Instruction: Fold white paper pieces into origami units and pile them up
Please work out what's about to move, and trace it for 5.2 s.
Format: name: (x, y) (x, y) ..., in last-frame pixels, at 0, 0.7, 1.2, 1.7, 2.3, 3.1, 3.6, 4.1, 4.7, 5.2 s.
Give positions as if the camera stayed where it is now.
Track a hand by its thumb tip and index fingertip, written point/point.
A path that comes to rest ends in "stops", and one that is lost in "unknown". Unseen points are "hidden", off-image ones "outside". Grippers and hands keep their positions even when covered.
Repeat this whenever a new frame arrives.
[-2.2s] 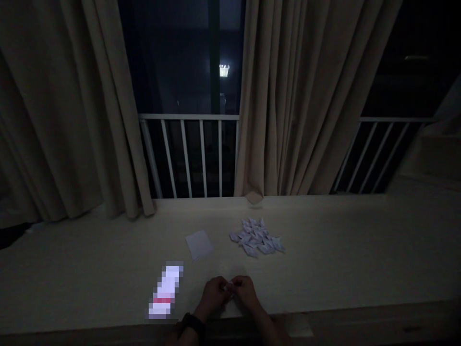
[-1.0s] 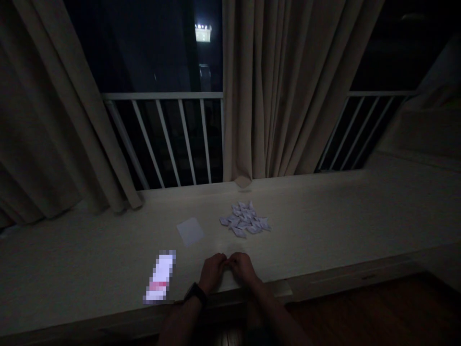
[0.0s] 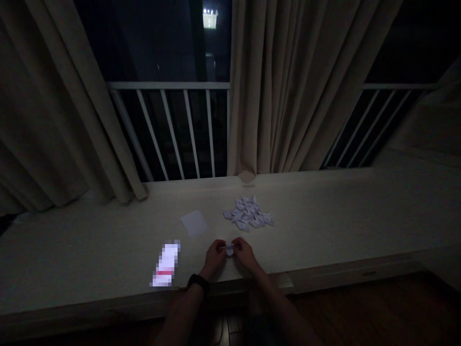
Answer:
left hand: (225, 250)/(225, 244) (226, 250)/(228, 249) (228, 252)/(230, 254) (224, 246)/(226, 248) (231, 251)/(232, 252) (230, 251)/(230, 252) stops
right hand: (237, 249)/(233, 244) (234, 252)/(234, 248) (233, 247)/(232, 244) (230, 251)/(231, 254) (232, 252)/(233, 252) stops

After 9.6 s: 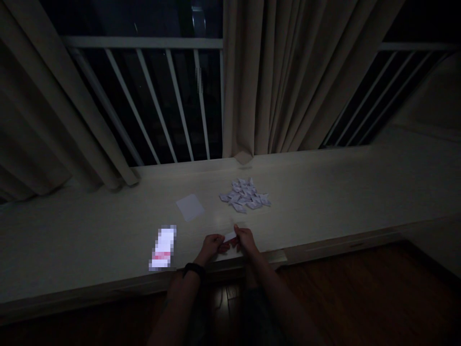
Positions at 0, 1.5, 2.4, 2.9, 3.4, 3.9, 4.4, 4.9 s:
right hand: (235, 225)/(232, 239) (230, 236)/(229, 235) (230, 238)/(231, 232) (232, 229)/(233, 230) (230, 235)/(232, 229) stops

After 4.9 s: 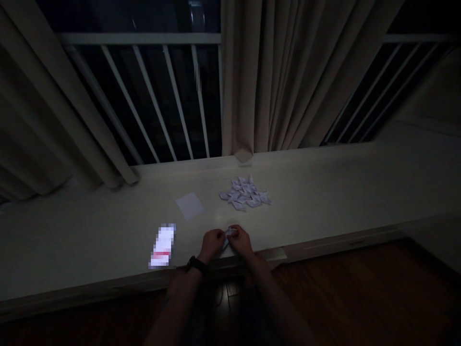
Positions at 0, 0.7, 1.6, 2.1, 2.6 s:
right hand: (231, 236)/(230, 229) (231, 235)/(234, 234) (229, 235)/(226, 234) (228, 237)/(224, 238) (227, 236)/(222, 235)

